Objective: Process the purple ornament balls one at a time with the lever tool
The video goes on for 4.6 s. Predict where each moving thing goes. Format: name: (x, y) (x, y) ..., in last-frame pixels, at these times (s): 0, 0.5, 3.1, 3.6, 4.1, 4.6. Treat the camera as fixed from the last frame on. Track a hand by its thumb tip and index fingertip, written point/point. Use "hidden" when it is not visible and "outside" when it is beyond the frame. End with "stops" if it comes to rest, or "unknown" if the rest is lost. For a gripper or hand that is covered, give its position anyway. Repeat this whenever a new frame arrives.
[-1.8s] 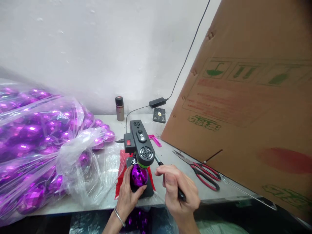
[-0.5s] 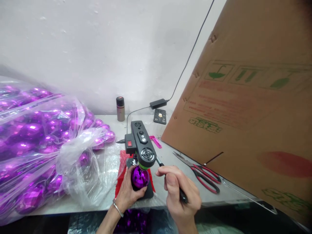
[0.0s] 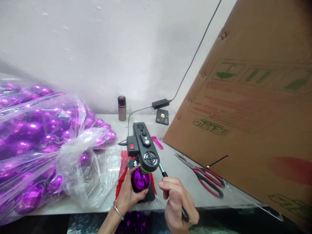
purple faceted ornament ball: hidden hidden hidden (115, 173) (135, 180) (140, 179)
left hand: (144, 189)/(137, 169) (145, 190)/(138, 169) (106, 147)/(104, 146) (118, 175)/(108, 163) (138, 189)/(130, 167) (142, 190)/(137, 167)
right hand: (169, 190)/(157, 188) (173, 194)/(162, 203) (168, 183)/(163, 201) (174, 178)/(166, 200) (175, 173)/(167, 198) (174, 175)/(166, 197)

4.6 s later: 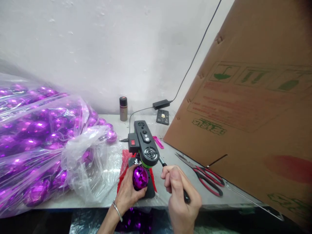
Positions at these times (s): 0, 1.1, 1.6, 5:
black-handled drill press lever: (174, 180) (171, 185) (171, 187) (174, 179)
left hand: (143, 187)/(138, 165) (147, 186)/(141, 168) (147, 185)/(141, 166) (115, 156)/(120, 157)
right hand: (173, 168)/(166, 190) (175, 181)/(164, 199) (175, 185)/(164, 200) (174, 166)/(167, 190)

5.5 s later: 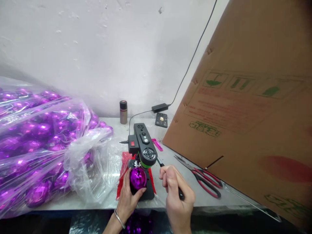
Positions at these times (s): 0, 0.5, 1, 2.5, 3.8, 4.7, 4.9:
purple faceted ornament ball: hidden hidden hidden hidden hidden (113, 164) (125, 173)
left hand: (141, 184)/(129, 169) (145, 186)/(138, 167) (146, 188)/(138, 168) (147, 186)/(139, 167) (120, 184)/(126, 178) (107, 160)/(115, 159) (120, 170)/(123, 167)
right hand: (169, 167)/(164, 189) (169, 171)/(165, 191) (168, 182)/(161, 196) (170, 181)/(163, 196) (167, 176)/(163, 191) (170, 165)/(165, 188) (171, 163)/(166, 187)

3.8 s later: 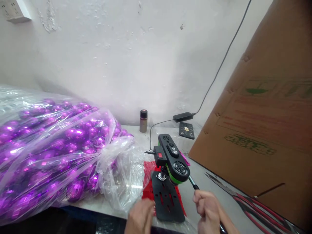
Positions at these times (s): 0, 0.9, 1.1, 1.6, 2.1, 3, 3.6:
black-handled drill press lever: (206, 203) (212, 199) (212, 198) (212, 203) (212, 203) (208, 209) (207, 210)
purple faceted ornament ball: hidden (137, 173) (148, 185) (162, 196) (167, 194) stops
left hand: (143, 197)/(149, 190) (132, 169)/(137, 168) (144, 181)/(145, 177) (167, 207)/(153, 184) (172, 204)/(162, 182) stops
right hand: (204, 197)/(199, 215) (210, 184)/(203, 212) (211, 182)/(206, 211) (209, 188)/(204, 215) (209, 191)/(203, 215) (206, 205)/(197, 221) (209, 207)/(199, 223)

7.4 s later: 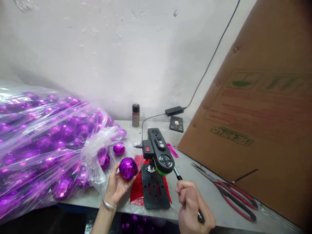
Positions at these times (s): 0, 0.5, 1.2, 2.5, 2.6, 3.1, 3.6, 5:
purple faceted ornament ball: (128, 168) (140, 181) (153, 184) (156, 186) (156, 187) (155, 186) (156, 186) hidden
left hand: (121, 161)/(129, 163) (140, 180)/(137, 172) (156, 194)/(151, 172) (161, 197)/(153, 174) (162, 197)/(152, 174) (162, 196)/(153, 173) (162, 195)/(152, 173) outside
right hand: (189, 186)/(181, 208) (190, 175)/(184, 200) (187, 179)/(184, 202) (191, 196)/(181, 213) (191, 196)/(182, 213) (192, 196)/(181, 213) (192, 198)/(180, 212) (190, 185)/(180, 204)

